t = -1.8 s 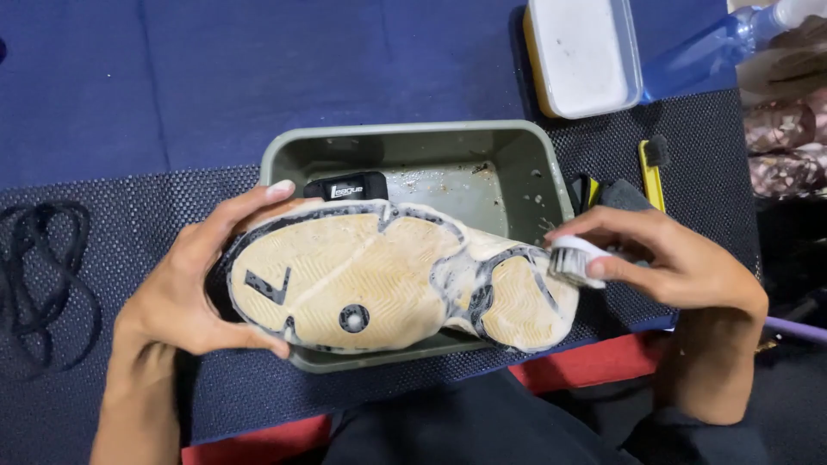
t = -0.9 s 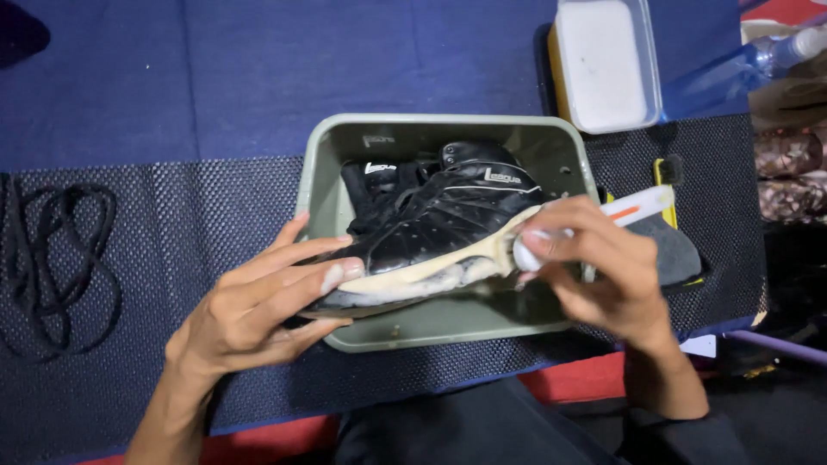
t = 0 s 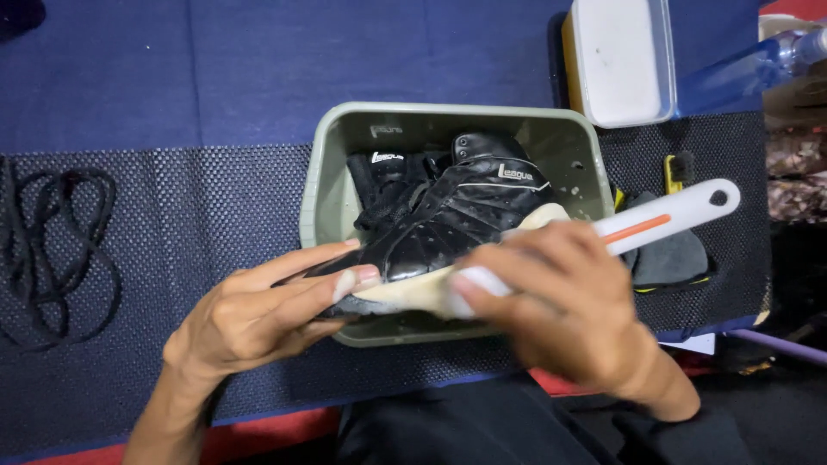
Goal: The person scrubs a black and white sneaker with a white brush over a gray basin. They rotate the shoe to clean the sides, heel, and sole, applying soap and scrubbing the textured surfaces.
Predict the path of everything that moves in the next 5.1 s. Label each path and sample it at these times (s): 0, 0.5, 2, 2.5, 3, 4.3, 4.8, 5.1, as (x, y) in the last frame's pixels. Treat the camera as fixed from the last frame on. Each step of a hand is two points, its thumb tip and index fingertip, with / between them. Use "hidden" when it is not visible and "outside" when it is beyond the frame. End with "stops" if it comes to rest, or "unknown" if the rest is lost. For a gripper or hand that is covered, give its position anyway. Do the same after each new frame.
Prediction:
white scrub brush with orange stripe: (588, 245) (600, 239) (614, 228) (605, 226) (600, 239) (531, 263) (582, 271) (579, 280)
right hand: (503, 298)/(462, 287) (536, 273)/(519, 254) (564, 248)/(552, 234) (537, 279)/(517, 262) (539, 307)/(528, 276) (391, 313)/(369, 310) (472, 329)/(462, 310) (438, 335)/(429, 315)

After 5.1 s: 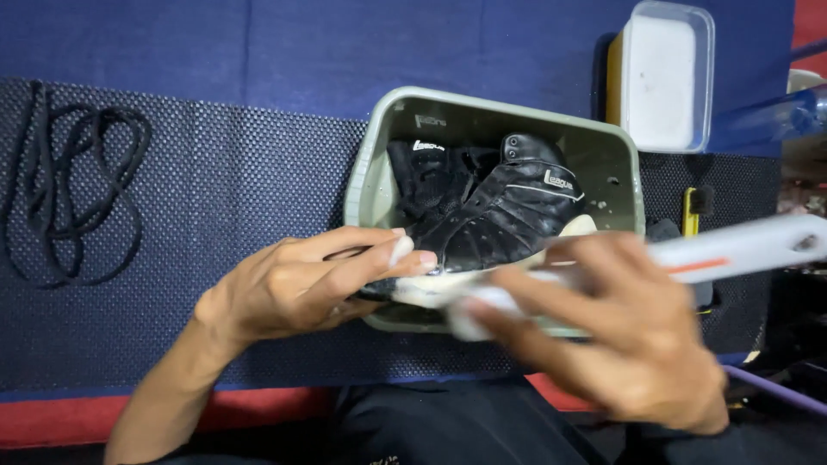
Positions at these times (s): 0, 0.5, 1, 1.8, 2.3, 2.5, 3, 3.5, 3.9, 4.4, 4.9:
black and white high-top sneaker: (483, 227) (490, 229) (493, 230) (497, 225) (497, 230) (497, 232) (479, 231) (480, 232) (483, 230) (480, 230) (504, 231)
white scrub brush with orange stripe: (640, 275) (653, 269) (650, 275) (627, 269) (686, 264) (709, 270) (688, 265) (680, 264) (692, 270) (704, 287) (687, 283)
left hand: (379, 286)/(389, 252) (393, 286)/(397, 250) (394, 293)/(398, 242) (390, 299)/(398, 247) (389, 305)/(408, 256) (392, 318)/(441, 228) (372, 310)/(412, 256) (366, 312)/(419, 262) (374, 314)/(414, 259) (381, 305)/(385, 254) (421, 307)/(438, 284)
right hand: (482, 316)/(482, 293) (588, 292)/(568, 295) (582, 303)/(564, 293) (492, 315)/(451, 308) (639, 262)/(666, 241) (643, 266)/(664, 242) (619, 259)/(598, 251) (586, 265)/(589, 245) (627, 264)/(612, 246) (636, 276)/(664, 252) (614, 275)/(633, 254)

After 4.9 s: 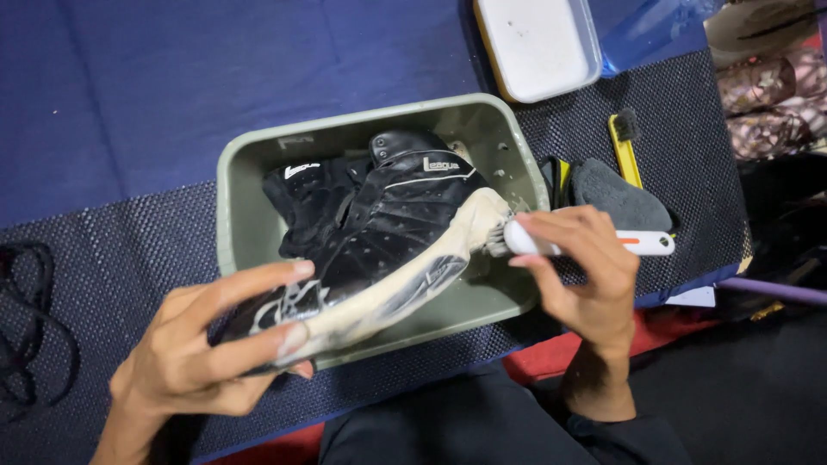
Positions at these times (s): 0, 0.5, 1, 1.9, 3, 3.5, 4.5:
black and white high-top sneaker: (368, 252) (354, 260) (302, 292) (300, 291) (298, 288) (304, 288) (318, 281)
white scrub brush with orange stripe: (581, 240) (556, 199) (402, 227) (288, 315) (366, 259) (410, 246) (473, 245)
left hand: (308, 352)/(289, 337) (316, 373)/(229, 289) (307, 392)/(232, 295) (253, 334)/(249, 278) (296, 384)/(241, 275) (303, 356)/(234, 278) (309, 380)/(240, 267)
right hand: (512, 252)/(521, 226) (497, 215)/(481, 222) (314, 319)/(307, 302) (185, 454)/(169, 440) (292, 332)/(284, 335) (308, 315)/(286, 325) (404, 256)/(380, 279)

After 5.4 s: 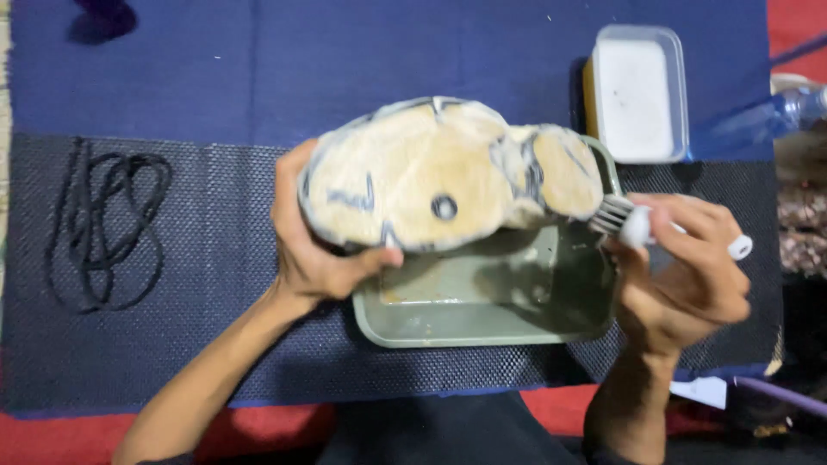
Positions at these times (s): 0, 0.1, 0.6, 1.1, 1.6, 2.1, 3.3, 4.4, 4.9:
black and white high-top sneaker: (446, 178) (441, 173) (453, 163) (467, 158) (522, 243) (515, 250) (507, 240) (505, 243) (499, 245)
white scrub brush with orange stripe: (672, 232) (676, 231) (641, 113) (721, 132) outside (770, 259) (771, 240) (795, 246) (789, 247)
left hand: (394, 266)/(325, 142) (398, 255)/(326, 143) (463, 239)/(378, 98) (465, 88)/outside (637, 280)/(622, 219) (608, 290)/(602, 223) (555, 278)/(590, 226) (553, 281)/(598, 234) (533, 278)/(600, 224)
right hand: (623, 222)/(639, 224) (631, 219)/(660, 215) (515, 162)/(517, 156) (664, 149)/(671, 131) (775, 231)/(794, 217) (682, 286)/(659, 281) (616, 268)/(623, 269) (648, 259)/(638, 253) (641, 250)/(627, 247)

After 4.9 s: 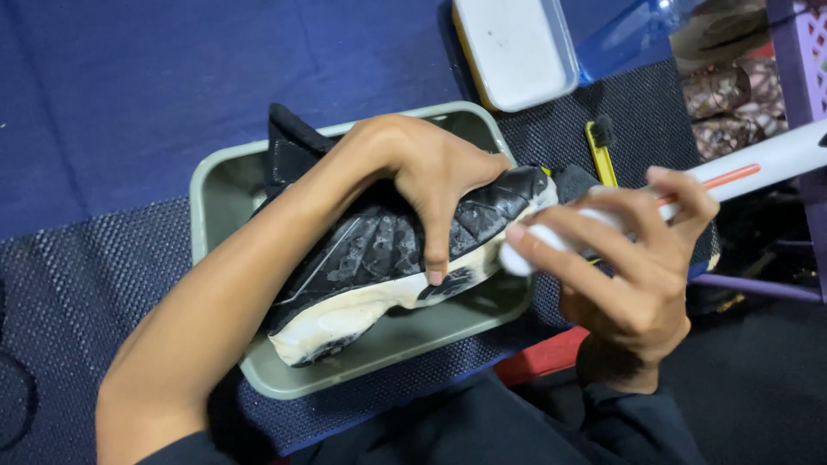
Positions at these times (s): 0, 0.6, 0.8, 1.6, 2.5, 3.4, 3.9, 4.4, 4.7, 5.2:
black and white high-top sneaker: (398, 253) (394, 255) (395, 255) (394, 253) (398, 249) (402, 246) (398, 242) (397, 244) (399, 241) (404, 236)
white scrub brush with orange stripe: (672, 196) (624, 228) (627, 218) (630, 215) (593, 179) (598, 181) (618, 169) (635, 178) (627, 177) (640, 193)
left hand: (435, 286)/(502, 191) (428, 276)/(491, 193) (430, 287)/(493, 198) (432, 289)/(499, 171) (432, 279)/(495, 185) (427, 276)/(492, 177) (430, 276)/(495, 170) (434, 278)/(511, 167) (435, 277)/(497, 172) (429, 277)/(488, 186)
right hand: (527, 234)/(513, 234) (450, 278)/(439, 271) (462, 280)/(457, 267) (503, 274)/(474, 283) (568, 185)/(590, 177) (561, 198)/(566, 205) (575, 186)/(570, 198) (611, 226)/(557, 224) (569, 211)/(548, 210) (540, 234)/(532, 225)

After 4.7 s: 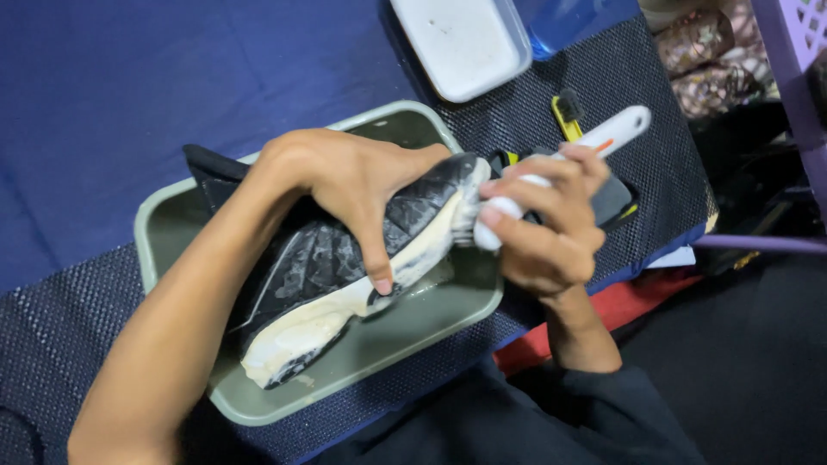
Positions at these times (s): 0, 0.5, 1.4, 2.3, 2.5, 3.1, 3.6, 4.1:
black and white high-top sneaker: (349, 261) (352, 255) (346, 268) (339, 273) (329, 280) (300, 291) (323, 279) (323, 279)
white scrub brush with orange stripe: (556, 173) (576, 187) (578, 201) (518, 263) (519, 271) (473, 294) (444, 275) (404, 290)
left hand: (382, 296)/(448, 174) (379, 296)/(440, 190) (376, 299)/(435, 168) (329, 301)/(368, 179) (331, 283)/(341, 167) (271, 215)/(244, 162) (295, 208)/(267, 159) (291, 208)/(269, 164)
right hand: (501, 216)/(482, 216) (476, 242)/(469, 233) (455, 256)/(435, 268) (401, 316)/(386, 291) (392, 313)/(403, 316) (341, 347)/(351, 338) (338, 343)/(320, 335) (302, 362)/(280, 348)

